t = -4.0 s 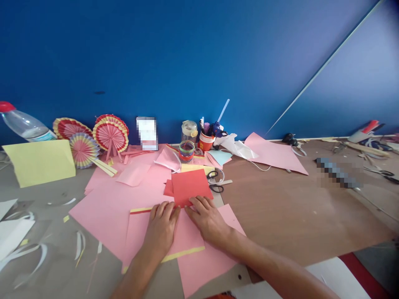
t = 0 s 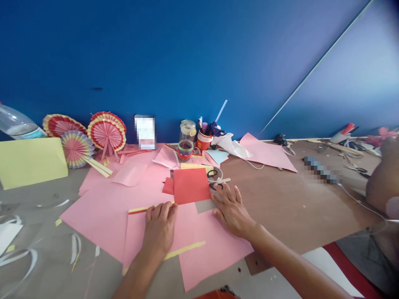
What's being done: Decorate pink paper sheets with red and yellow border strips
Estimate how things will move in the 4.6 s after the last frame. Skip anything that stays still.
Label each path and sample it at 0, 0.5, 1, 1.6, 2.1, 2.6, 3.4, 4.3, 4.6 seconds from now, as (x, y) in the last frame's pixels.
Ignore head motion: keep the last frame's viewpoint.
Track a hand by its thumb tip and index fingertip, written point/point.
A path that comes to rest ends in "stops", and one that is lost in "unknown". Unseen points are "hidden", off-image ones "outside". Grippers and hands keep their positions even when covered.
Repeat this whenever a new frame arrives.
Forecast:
silver utility knife: (223, 180) (223, 180) (223, 180) (223, 180) (217, 185) (225, 194) (234, 195) (223, 202) (224, 200)
black-handled scissors: (214, 179) (214, 179) (212, 182) (215, 168) (207, 174) stops
left hand: (166, 216)/(177, 206) (166, 217)/(175, 207) (166, 218)/(174, 209) (165, 217)/(174, 215) (166, 217)/(174, 216) (172, 214)/(178, 210) (193, 199)/(193, 187) (189, 191)/(186, 178) (191, 193)/(188, 180)
right hand: (214, 209)/(212, 196) (226, 184)/(218, 175) (217, 187)/(205, 175) (219, 170)/(216, 165) (227, 184)/(221, 177) (235, 192)/(224, 187) (242, 197)/(235, 191) (231, 201)/(223, 199) (237, 198)/(229, 199)

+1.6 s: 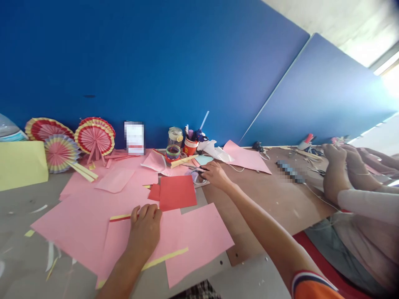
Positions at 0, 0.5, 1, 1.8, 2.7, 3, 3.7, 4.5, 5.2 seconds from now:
silver utility knife: (201, 184) (201, 186) (207, 191) (215, 192) (205, 198) (206, 196) (202, 198) stops
black-handled scissors: (200, 170) (193, 176) stops
left hand: (151, 218)/(160, 216) (153, 218)/(160, 217) (158, 214)/(164, 210) (179, 200)/(180, 189) (175, 193)/(173, 181) (177, 194)/(175, 182) (178, 194)/(175, 182) (187, 199)/(187, 191) (188, 198)/(187, 191)
right hand: (204, 172)/(201, 168) (211, 186)/(206, 180) (217, 192)/(208, 188) (224, 196)/(218, 191) (214, 200)/(207, 199) (219, 197)/(213, 199) (213, 199)/(207, 201) (213, 201)/(206, 201) (210, 202)/(204, 201)

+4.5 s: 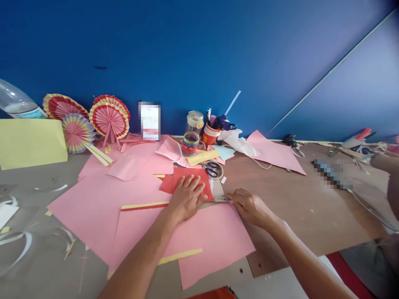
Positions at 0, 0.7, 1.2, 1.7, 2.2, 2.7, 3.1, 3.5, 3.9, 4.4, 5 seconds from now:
silver utility knife: (223, 199) (222, 199) (222, 198) (223, 197) (225, 200) (221, 202) (222, 204) (218, 203) (229, 197) (224, 187) (215, 172)
left hand: (205, 195)/(204, 185) (206, 193)/(204, 184) (205, 194)/(204, 185) (197, 196)/(203, 187) (199, 197)/(204, 187) (199, 197)/(204, 186) (200, 198)/(204, 187) (201, 198)/(205, 187) (199, 195)/(205, 188) (196, 186)/(203, 179) (194, 201)/(196, 185)
right hand: (234, 199)/(225, 198) (230, 200)/(223, 198) (229, 199)/(222, 197) (233, 197)/(226, 195) (234, 200)/(226, 199) (232, 202)/(225, 203) (230, 202)/(224, 203) (223, 202)/(218, 202) (238, 200)/(231, 197) (218, 200)/(214, 192) (207, 188)/(206, 179)

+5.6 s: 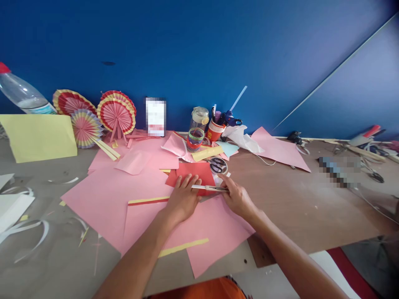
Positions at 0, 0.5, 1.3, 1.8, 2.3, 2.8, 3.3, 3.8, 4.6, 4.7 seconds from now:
pink sheet with yellow and red border strips: (155, 224) (155, 224) (155, 224) (155, 224) (155, 224) (155, 224) (155, 224) (155, 224) (174, 231) (176, 230)
silver utility knife: (212, 189) (216, 188) (207, 196) (210, 194) (224, 178) (231, 193) (225, 192) (232, 177) (217, 172) (219, 172)
left hand: (199, 195)/(201, 181) (199, 195)/(201, 182) (199, 195)/(201, 182) (200, 194)/(201, 183) (199, 196)/(201, 182) (199, 195)/(201, 181) (199, 196)/(202, 182) (182, 181)/(182, 173) (164, 201)/(169, 190) (165, 201)/(170, 190)
right hand: (226, 192)/(217, 176) (221, 203)/(214, 179) (222, 197)/(216, 199) (223, 195)/(219, 197) (233, 185)/(227, 183) (242, 194)/(234, 194) (233, 193)/(226, 193) (230, 184)/(231, 187) (213, 183)/(211, 182) (214, 184)/(213, 182)

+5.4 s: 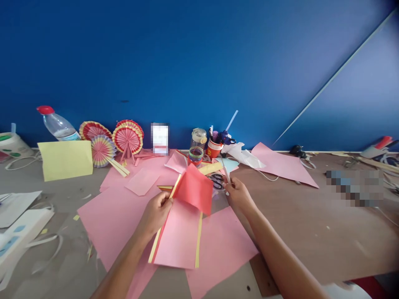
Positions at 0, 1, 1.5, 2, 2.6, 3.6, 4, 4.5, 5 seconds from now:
red paper sheet: (195, 189) (186, 182) (176, 167) (144, 183) (171, 176) (174, 175) (174, 173) (175, 174) (176, 176)
pink sheet with yellow and red border strips: (181, 224) (190, 216) (186, 208) (185, 211) (178, 213) (179, 208) (183, 205) (184, 198) (186, 203)
black-handled scissors: (216, 180) (216, 180) (214, 181) (214, 181) (206, 206) (192, 194) (190, 219) (182, 211) (176, 216)
left hand: (173, 199)/(172, 205) (176, 198)/(176, 193) (167, 194)/(167, 187) (167, 198)/(168, 202) (160, 202)/(165, 188) (164, 198)/(164, 185) (166, 193)/(150, 181) (173, 196)/(167, 181) (167, 194)/(165, 198)
right hand: (224, 183)/(222, 180) (225, 181)/(225, 174) (219, 183)/(216, 180) (221, 183)/(213, 175) (216, 215)/(201, 202) (192, 194)/(189, 196) (194, 232)/(197, 234) (187, 219)/(185, 218) (182, 223)/(179, 224)

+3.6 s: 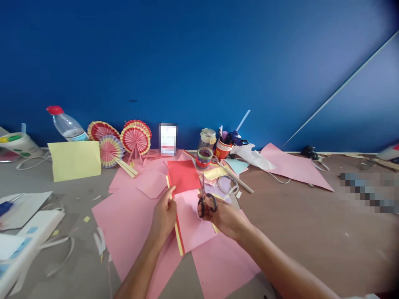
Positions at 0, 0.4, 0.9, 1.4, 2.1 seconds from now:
red paper sheet: (184, 176) (184, 174) (186, 175) (186, 178) (152, 198)
pink sheet with yellow and red border strips: (190, 211) (194, 207) (195, 201) (197, 206) (192, 198)
black-handled scissors: (205, 198) (204, 224) (194, 214) (187, 219) (188, 216)
left hand: (174, 201)/(174, 186) (177, 196)/(160, 182) (186, 199)/(178, 183) (178, 197)/(177, 200) (178, 195)/(170, 201)
right hand: (205, 198)/(201, 199) (208, 238)/(213, 240) (200, 223)/(197, 222) (194, 227)/(192, 228) (192, 224)/(188, 211)

